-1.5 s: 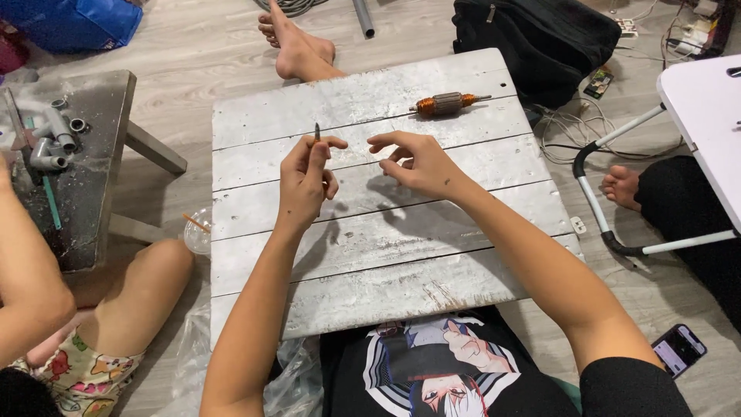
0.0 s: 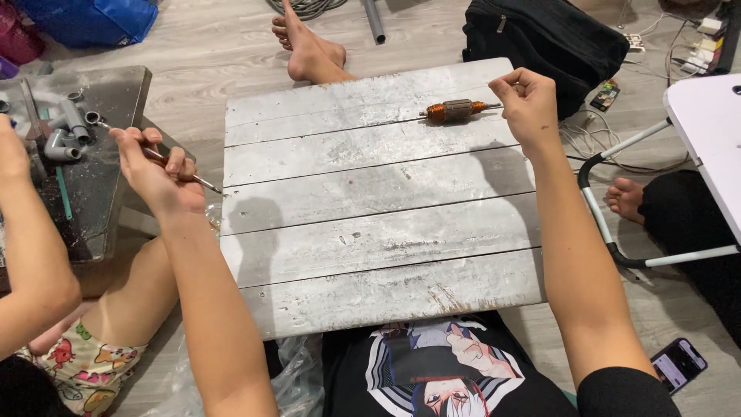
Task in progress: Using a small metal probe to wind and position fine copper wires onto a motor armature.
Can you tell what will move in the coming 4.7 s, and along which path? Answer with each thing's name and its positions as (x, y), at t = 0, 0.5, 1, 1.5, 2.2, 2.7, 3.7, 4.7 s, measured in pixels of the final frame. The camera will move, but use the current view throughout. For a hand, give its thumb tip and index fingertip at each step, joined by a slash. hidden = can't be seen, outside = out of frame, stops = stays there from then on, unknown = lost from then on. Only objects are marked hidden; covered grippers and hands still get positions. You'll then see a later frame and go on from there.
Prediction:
thin metal probe with copper-orange grip: (161, 159) (326, 146) (369, 164) (367, 172) (356, 175) (375, 212) (373, 204) (365, 180)
left hand: (108, 137)/(134, 142) (333, 137)/(342, 151) (378, 163)/(372, 182) (376, 179)/(373, 195) (358, 184)/(364, 184) (378, 219)/(385, 218) (375, 212)/(368, 227) (367, 188)/(367, 199)
right hand: (493, 82)/(492, 88) (397, 149)/(387, 93) (384, 180)/(375, 158) (381, 184)/(384, 189) (383, 188)/(383, 189) (386, 179)/(387, 181) (383, 187)/(382, 186) (378, 189)/(376, 187)

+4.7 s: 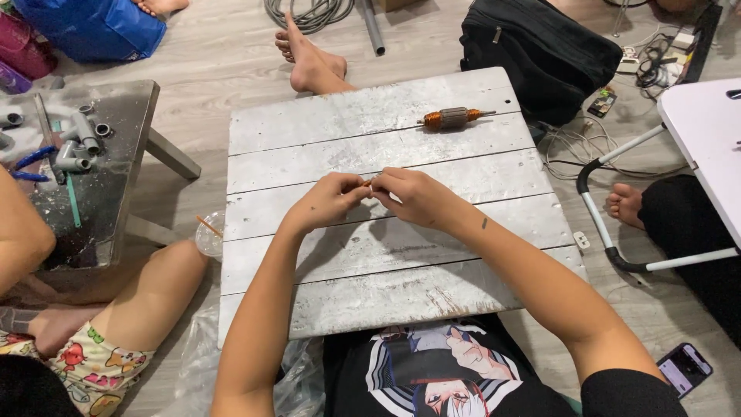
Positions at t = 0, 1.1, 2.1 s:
thin metal probe with copper-orange grip: (365, 184) (377, 201) (529, 193)
left hand: (366, 192)/(367, 203) (404, 190)/(393, 194) (545, 201)/(522, 198)
right hand: (377, 192)/(375, 191) (561, 59)/(540, 30) (572, 115)/(565, 85)

